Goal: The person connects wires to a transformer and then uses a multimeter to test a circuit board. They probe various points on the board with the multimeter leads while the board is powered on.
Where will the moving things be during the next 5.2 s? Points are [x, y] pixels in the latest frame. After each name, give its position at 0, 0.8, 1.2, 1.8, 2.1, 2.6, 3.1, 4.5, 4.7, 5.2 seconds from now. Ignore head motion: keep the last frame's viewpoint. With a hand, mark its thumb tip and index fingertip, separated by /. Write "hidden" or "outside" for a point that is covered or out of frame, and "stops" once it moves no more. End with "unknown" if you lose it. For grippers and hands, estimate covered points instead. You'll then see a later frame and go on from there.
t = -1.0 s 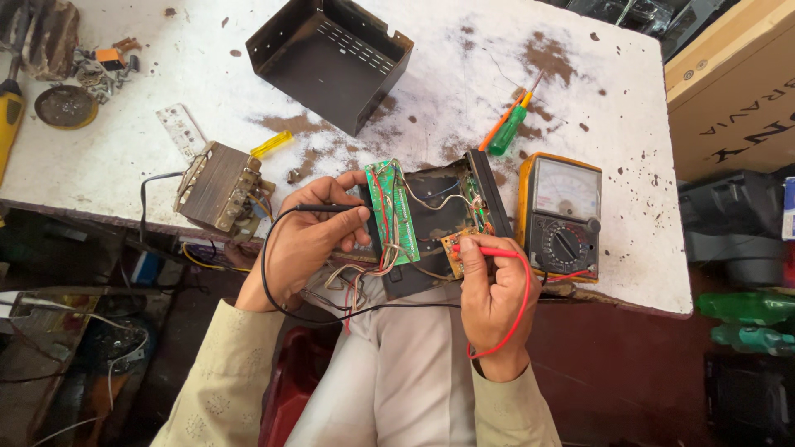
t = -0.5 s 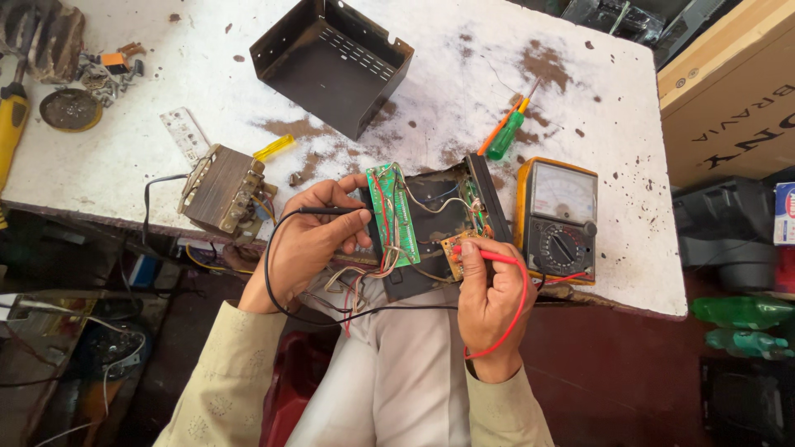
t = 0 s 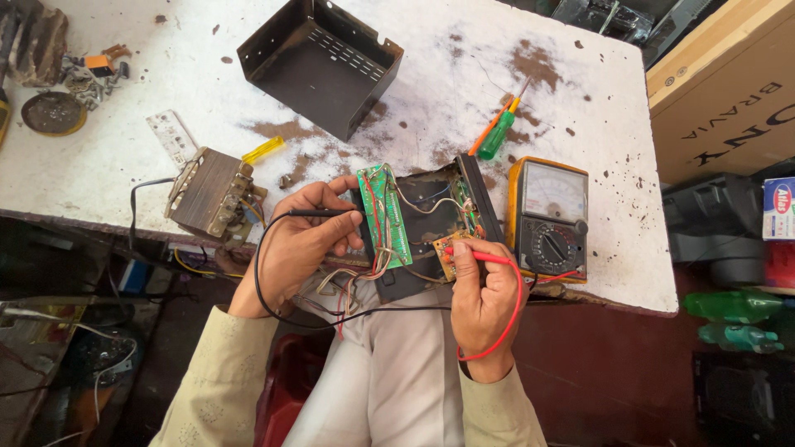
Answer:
red multimeter probe: [481, 256] [477, 259] [482, 260] [486, 258] [487, 256] [486, 257] [487, 258] [469, 323] [472, 315] [477, 302]
black multimeter probe: [320, 212] [320, 213] [323, 214] [327, 212] [333, 210] [332, 211] [329, 211] [312, 214] [309, 213] [304, 212]
left hand: [356, 216]/[351, 216] [354, 218]/[351, 217] [356, 217]/[352, 216] [362, 216]/[357, 214] [365, 213]/[361, 212] [365, 213]/[358, 214] [361, 216]/[358, 213] [346, 217]/[341, 217] [344, 217]/[337, 217] [337, 217]/[332, 217]
right hand: [462, 246]/[457, 245] [456, 248]/[454, 246] [461, 249]/[457, 247] [466, 247]/[461, 246] [468, 245]/[464, 245] [469, 245]/[464, 245] [469, 246]/[464, 247] [465, 328]/[475, 319] [468, 320]/[478, 306] [474, 302]/[479, 288]

